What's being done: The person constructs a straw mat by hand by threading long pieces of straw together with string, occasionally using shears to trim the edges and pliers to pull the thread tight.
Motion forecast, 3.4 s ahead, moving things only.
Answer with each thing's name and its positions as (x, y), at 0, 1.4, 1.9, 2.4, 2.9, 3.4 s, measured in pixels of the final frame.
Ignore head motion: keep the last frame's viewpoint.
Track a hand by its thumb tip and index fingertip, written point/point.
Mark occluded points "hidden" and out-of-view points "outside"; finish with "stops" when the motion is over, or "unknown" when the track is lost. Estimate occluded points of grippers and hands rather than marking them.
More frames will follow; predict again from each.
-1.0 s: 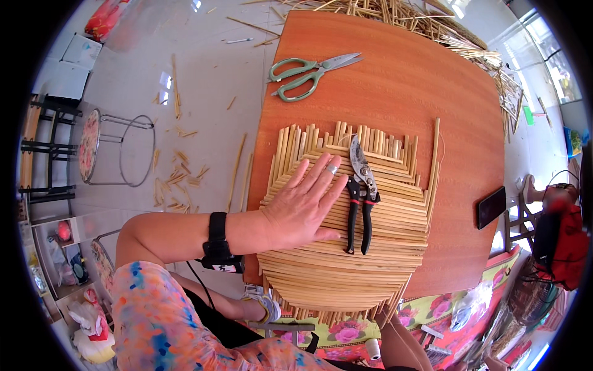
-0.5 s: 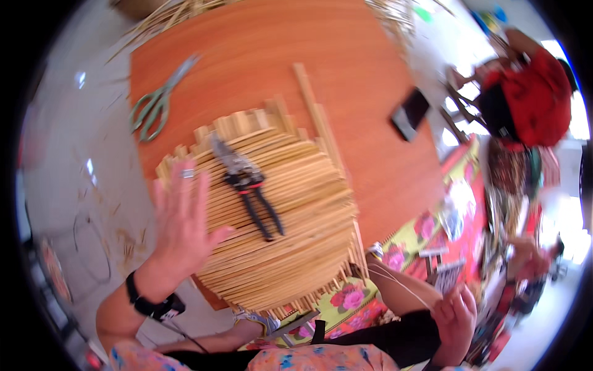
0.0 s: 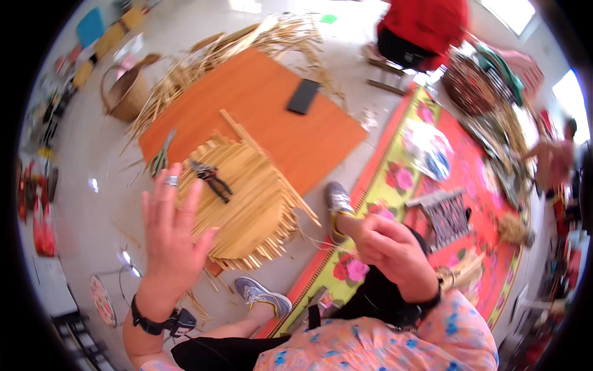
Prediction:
black smartphone: (303, 96) (286, 138) (201, 172) (213, 175) (217, 171) (219, 171)
thin pale string: (329, 244) (364, 221) (355, 225) (341, 229) (335, 235) (341, 238)
left hand: (196, 230)/(189, 181) (286, 146)/(264, 143) (207, 195)/(173, 172) (217, 198)/(192, 169) (221, 190)/(200, 161) (224, 189)/(222, 172)
right hand: (371, 233)/(366, 241) (428, 206)/(424, 212) (405, 205)/(400, 212) (401, 203)/(396, 210) (395, 205)/(389, 211) (398, 207)/(392, 213)

